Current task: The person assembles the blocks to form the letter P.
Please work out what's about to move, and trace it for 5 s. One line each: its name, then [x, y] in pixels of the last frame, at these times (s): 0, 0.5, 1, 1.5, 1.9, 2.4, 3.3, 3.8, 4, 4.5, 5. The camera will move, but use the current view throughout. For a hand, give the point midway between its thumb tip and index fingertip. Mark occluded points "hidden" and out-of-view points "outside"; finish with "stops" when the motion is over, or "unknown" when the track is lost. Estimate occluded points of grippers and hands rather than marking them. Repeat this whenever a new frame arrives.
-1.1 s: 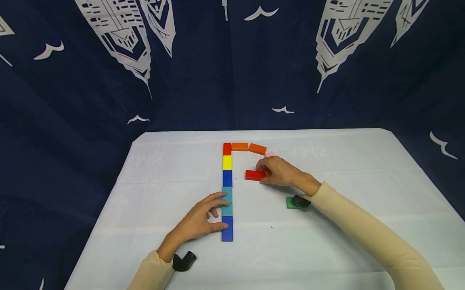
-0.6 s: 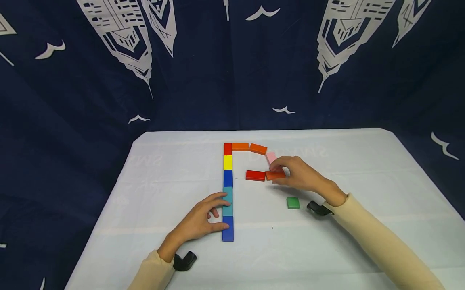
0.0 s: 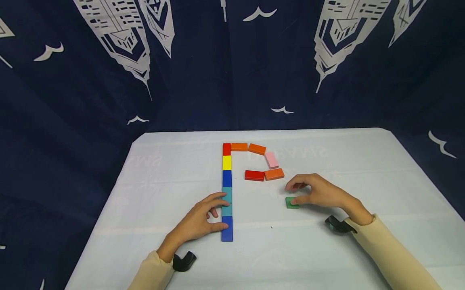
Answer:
small green block: [291, 203] [292, 202] [290, 199] [274, 185] [259, 176] [242, 172] [237, 174] stops
right hand: [294, 197] [294, 203] [292, 200] [277, 187] [262, 179] [245, 173] [240, 175] [246, 173] [254, 174] [252, 173] [264, 171]

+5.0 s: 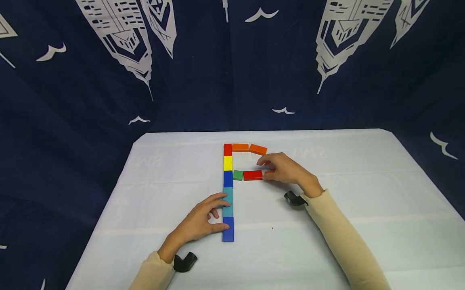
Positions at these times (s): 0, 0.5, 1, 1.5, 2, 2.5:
right hand: [265, 171] [272, 176] [270, 171] [281, 162] [280, 161] [282, 168]

